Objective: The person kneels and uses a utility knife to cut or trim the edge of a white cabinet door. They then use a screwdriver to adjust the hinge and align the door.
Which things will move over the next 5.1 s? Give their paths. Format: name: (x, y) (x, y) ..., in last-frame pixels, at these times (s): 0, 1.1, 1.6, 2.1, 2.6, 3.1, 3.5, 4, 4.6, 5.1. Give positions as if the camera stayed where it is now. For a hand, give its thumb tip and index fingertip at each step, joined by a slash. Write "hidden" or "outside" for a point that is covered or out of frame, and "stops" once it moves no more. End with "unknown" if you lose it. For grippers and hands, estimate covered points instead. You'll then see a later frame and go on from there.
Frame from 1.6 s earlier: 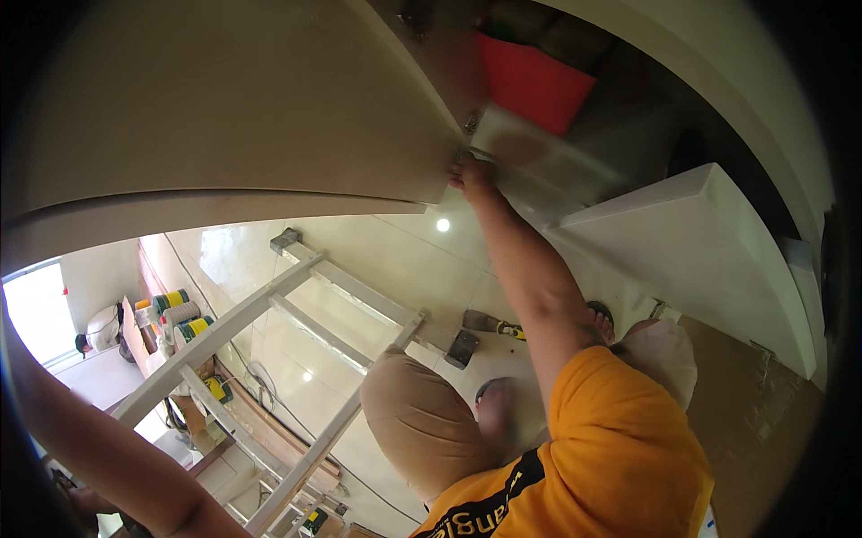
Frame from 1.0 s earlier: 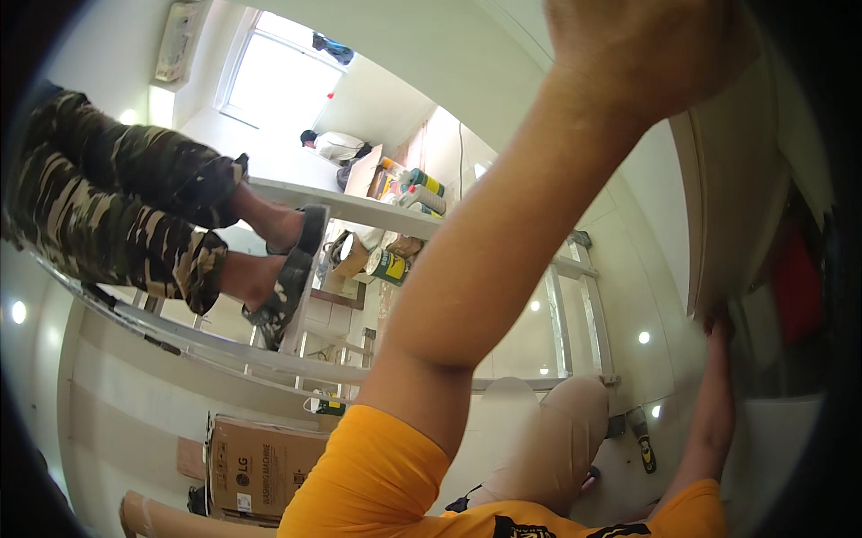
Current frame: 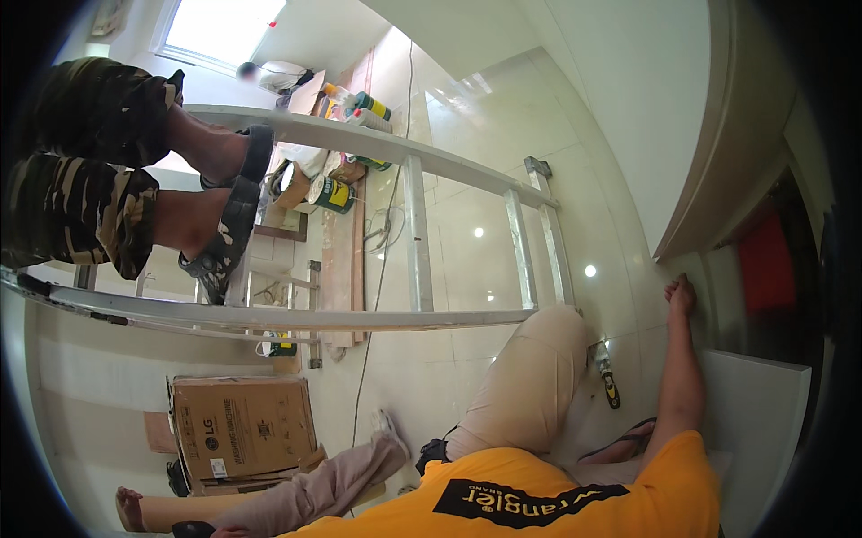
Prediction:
left hand: (443, 471)/(447, 476) (461, 493)/(470, 496) (440, 438)/(452, 439) (467, 437)/(479, 437) (465, 472)/(486, 474) (463, 482)/(482, 477) (460, 481)/(481, 477) (465, 486)/(473, 481) (448, 457)/(469, 471) (441, 377)/(446, 379)
right hand: (684, 273)/(675, 283) (663, 305)/(668, 300) (610, 295)/(614, 282) (621, 282)/(625, 273) (624, 277)/(627, 270) (624, 282)/(628, 276) (623, 282)/(627, 276) (635, 275)/(640, 272) (669, 255)/(668, 257) (701, 278)/(698, 274)

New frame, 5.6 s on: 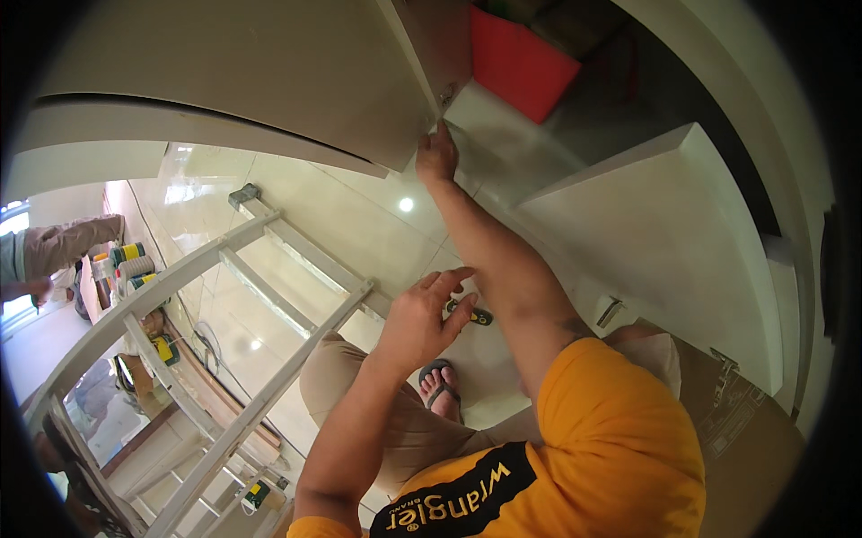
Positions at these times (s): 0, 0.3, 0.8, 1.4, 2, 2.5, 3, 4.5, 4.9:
left hand: (469, 297)/(466, 270) (457, 304)/(449, 278) (452, 303)/(446, 279) (452, 303)/(445, 277) (454, 304)/(445, 273) (456, 305)/(447, 274) (448, 306)/(438, 273) (456, 309)/(447, 272) (454, 308)/(446, 269)
right hand: (424, 135)/(434, 121) (427, 125)/(430, 116) (428, 121)/(431, 119) (430, 124)/(437, 119) (431, 116)/(432, 118) (430, 123)/(435, 118) (434, 117)/(435, 119) (434, 122)/(435, 120) (434, 125)/(435, 122)

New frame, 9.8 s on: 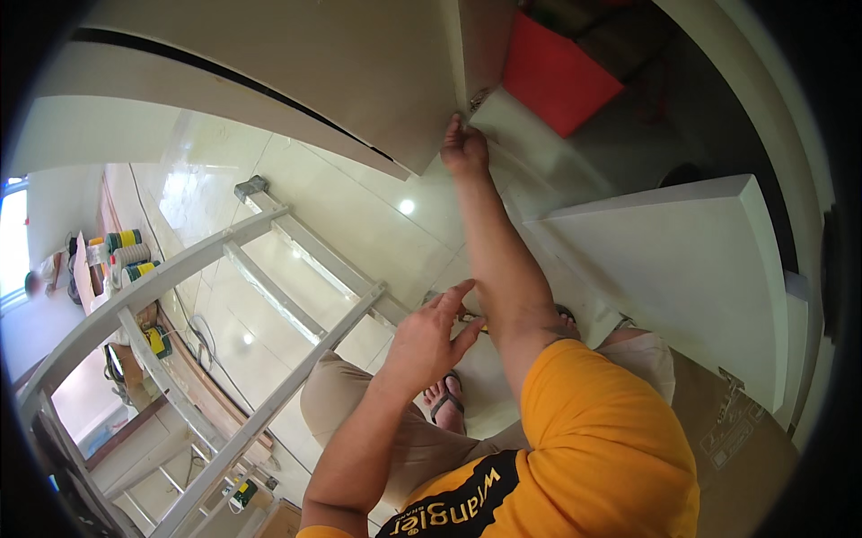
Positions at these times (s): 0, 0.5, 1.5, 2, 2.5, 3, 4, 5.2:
putty knife with yellow and black handle: (469, 316) (469, 316) (476, 240) (481, 152) (484, 124) (479, 144) (476, 142) hidden
left hand: (480, 322)/(471, 280) (475, 319)/(466, 280) (555, 323)/(560, 288) (506, 315)/(505, 278) (493, 321)/(492, 285) (489, 310)/(486, 274) (494, 320)/(492, 280) (499, 326)/(495, 286)
right hand: (468, 120)/(463, 115) (472, 116)/(469, 108) (464, 265)/(469, 261) (485, 132)/(496, 114) (482, 123)/(495, 107) (479, 157)/(488, 153) (482, 148)/(489, 141) (512, 28)/outside

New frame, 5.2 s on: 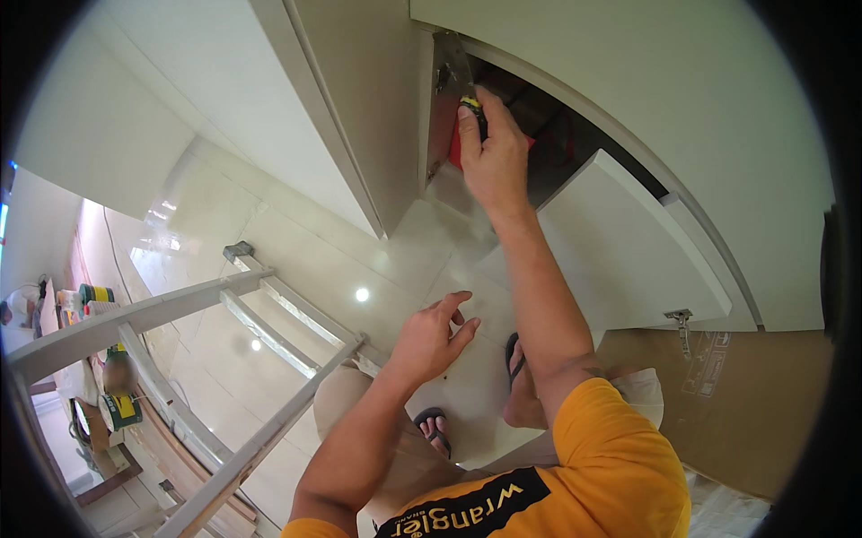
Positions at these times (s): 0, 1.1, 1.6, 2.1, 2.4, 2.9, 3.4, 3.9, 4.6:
putty knife with yellow and black handle: (466, 94) (443, 128) (441, 212) (409, 181) (412, 182) (417, 183) (419, 182) (418, 179) (434, 251)
left hand: (475, 324)/(466, 296) (474, 329)/(464, 300) (470, 327)/(463, 299) (420, 290)/(416, 275) (420, 291)/(418, 276) (423, 294)/(420, 278) (429, 296)/(424, 281) (430, 300)/(427, 283) (442, 309)/(438, 292)
right hand: (465, 110)/(475, 90) (445, 149)/(451, 131) (433, 227)/(440, 208) (385, 205)/(402, 180) (391, 206)/(405, 182) (399, 205)/(408, 179) (402, 203)/(411, 180) (406, 205)/(413, 181) (413, 159)/(418, 157)

